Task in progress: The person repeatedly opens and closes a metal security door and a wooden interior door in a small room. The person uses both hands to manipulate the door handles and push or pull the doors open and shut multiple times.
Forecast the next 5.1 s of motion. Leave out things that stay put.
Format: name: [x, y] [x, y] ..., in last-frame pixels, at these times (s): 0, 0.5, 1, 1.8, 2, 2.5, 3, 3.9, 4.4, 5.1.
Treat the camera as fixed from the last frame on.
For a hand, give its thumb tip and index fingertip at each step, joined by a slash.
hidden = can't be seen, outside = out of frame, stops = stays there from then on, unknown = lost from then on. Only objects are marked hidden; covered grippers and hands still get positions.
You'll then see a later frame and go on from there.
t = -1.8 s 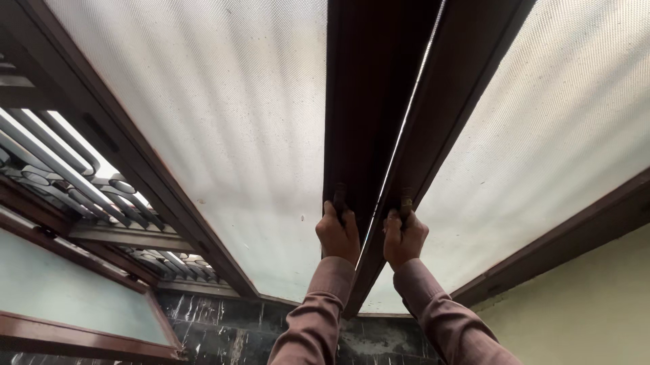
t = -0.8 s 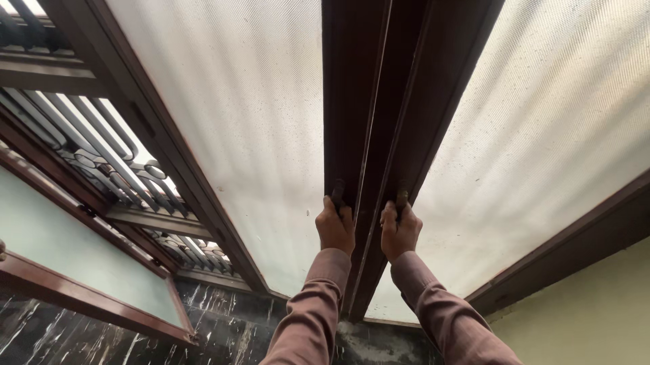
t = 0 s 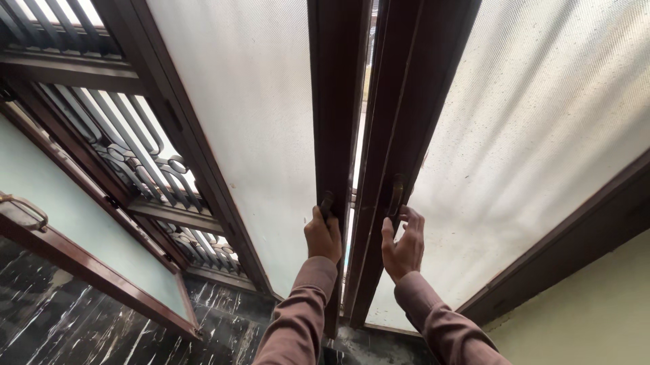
frosted glass door panel with dark wooden frame: [264, 142] [261, 156] [249, 157] [212, 174] [201, 178] [198, 186] [189, 198] [185, 204] [168, 204] [161, 202]
left hand: [329, 214]/[328, 211] [323, 227]/[321, 223] [307, 234]/[306, 232] [276, 253]/[280, 251] [266, 254]/[272, 250] [250, 249]/[260, 249] [236, 245]/[248, 240] [217, 243]/[230, 237] [203, 239]/[220, 236] [191, 231]/[206, 233]
right hand: [387, 221]/[401, 209] [369, 243]/[377, 218] [347, 248]/[355, 216] [322, 257]/[325, 227] [310, 262]/[314, 230] [298, 269]/[301, 238] [285, 273]/[289, 236] [268, 275]/[272, 239] [258, 276]/[264, 235] [252, 277]/[258, 237]

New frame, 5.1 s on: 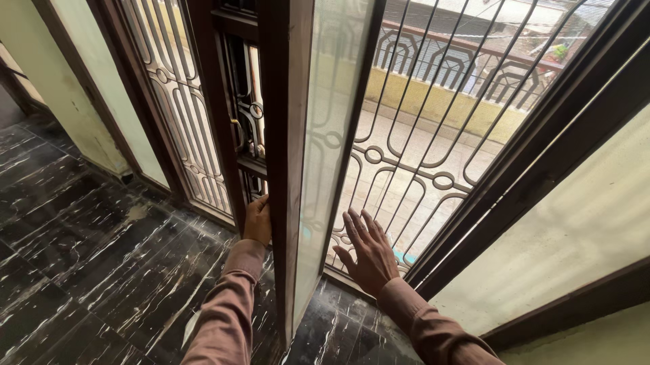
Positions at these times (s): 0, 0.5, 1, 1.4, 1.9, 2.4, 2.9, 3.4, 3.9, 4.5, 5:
frosted glass door panel with dark wooden frame: [321, 157] [317, 154] [311, 154] [302, 155] [314, 101] stops
left hand: [273, 194]/[284, 199] [262, 191]/[274, 196] [258, 190]/[267, 198] [245, 198]/[248, 199] [232, 251]/[220, 233] [262, 272]/[248, 242] [307, 262]/[297, 226] [361, 249]/[354, 213] [399, 238]/[397, 202] [433, 217]/[436, 183] [437, 219]/[440, 185]
right hand: [334, 248]/[346, 213] [335, 249]/[347, 215] [334, 255]/[347, 219] [321, 252]/[333, 214] [315, 251]/[325, 213] [316, 258]/[328, 220] [342, 253]/[356, 218] [383, 249]/[398, 217] [416, 239]/[433, 213] [459, 212]/[488, 189] [465, 201]/[481, 189]

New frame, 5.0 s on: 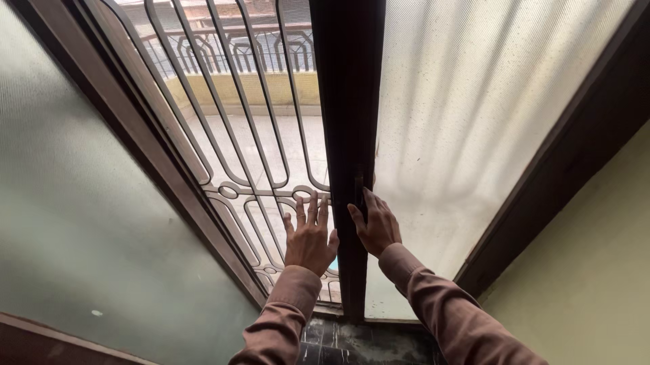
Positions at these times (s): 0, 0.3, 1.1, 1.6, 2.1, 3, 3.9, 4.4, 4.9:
frosted glass door panel with dark wooden frame: [452, 142] [451, 141] [443, 142] [449, 135] [450, 136] [450, 137] [449, 163] [441, 174] [452, 177]
left hand: [333, 233]/[323, 199] [331, 231]/[322, 199] [333, 227]/[319, 197] [333, 227]/[312, 200] [337, 229]/[313, 199] [341, 241]/[318, 207] [357, 250]/[338, 214] [365, 249]/[347, 212] [379, 253]/[360, 215]
right hand: [351, 206]/[364, 187] [355, 195]/[361, 192] [347, 191]/[344, 203] [352, 194]/[351, 199] [359, 202]/[355, 210] [373, 221]/[373, 215] [418, 236]/[410, 223] [431, 242]/[418, 231] [452, 240]/[443, 230]

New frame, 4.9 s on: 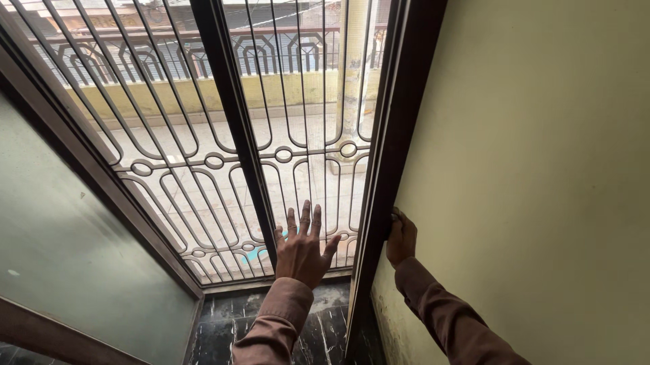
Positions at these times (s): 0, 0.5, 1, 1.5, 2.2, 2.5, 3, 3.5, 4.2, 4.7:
frosted glass door panel with dark wooden frame: [387, 162] [388, 161] [390, 160] [388, 161] [364, 209] [364, 209] [364, 209] [364, 209] hidden hidden
left hand: [339, 237]/[317, 207] [357, 240]/[337, 209] [365, 241]/[344, 210] [348, 247]/[326, 218] [295, 293]/[264, 265] [246, 324]/[210, 299] outside outside outside outside
right hand: [395, 216]/[387, 209] [415, 216]/[401, 208] [422, 208]/[407, 205] [417, 211]/[414, 210] [351, 253]/[348, 238] [284, 288]/[280, 266] [201, 350]/[192, 315] outside/[106, 360] outside outside

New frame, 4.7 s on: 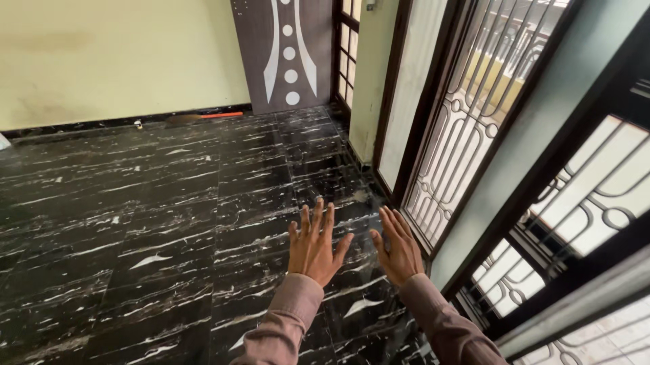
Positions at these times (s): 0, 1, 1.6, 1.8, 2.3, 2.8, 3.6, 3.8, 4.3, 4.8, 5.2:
left hand: [349, 236]/[329, 205] [322, 182]/[306, 159] [308, 157]/[293, 137] [300, 149]/[286, 130] [287, 134]/[273, 118] [283, 124]/[270, 109] [278, 98]/[267, 83] [277, 95]/[267, 81] [274, 85]/[263, 72] [272, 74]/[262, 61] [269, 66]/[261, 53]
right hand: [374, 233]/[383, 208] [345, 176]/[352, 155] [332, 157]/[341, 137] [324, 148]/[331, 129] [309, 126]/[315, 109] [305, 120]/[311, 102] [296, 95]/[300, 79] [295, 93]/[301, 77] [291, 80]/[295, 65] [287, 68]/[290, 54] [283, 59]/[286, 46]

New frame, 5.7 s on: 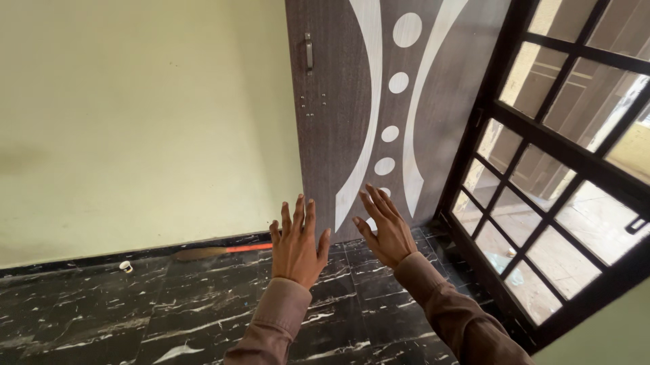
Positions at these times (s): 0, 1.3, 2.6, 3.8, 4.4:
wooden door with white circle pattern: [397, 86] [397, 86] [397, 86] [433, 132] [474, 171]
left hand: [326, 230]/[310, 202] [323, 190]/[310, 166] [321, 152]/[307, 129] [284, 140]/[273, 111] [354, 178]/[347, 149]
right hand: [356, 219]/[363, 190] [354, 166]/[366, 140] [373, 121]/[393, 111] [359, 164]/[355, 175] [462, 217]/[448, 240]

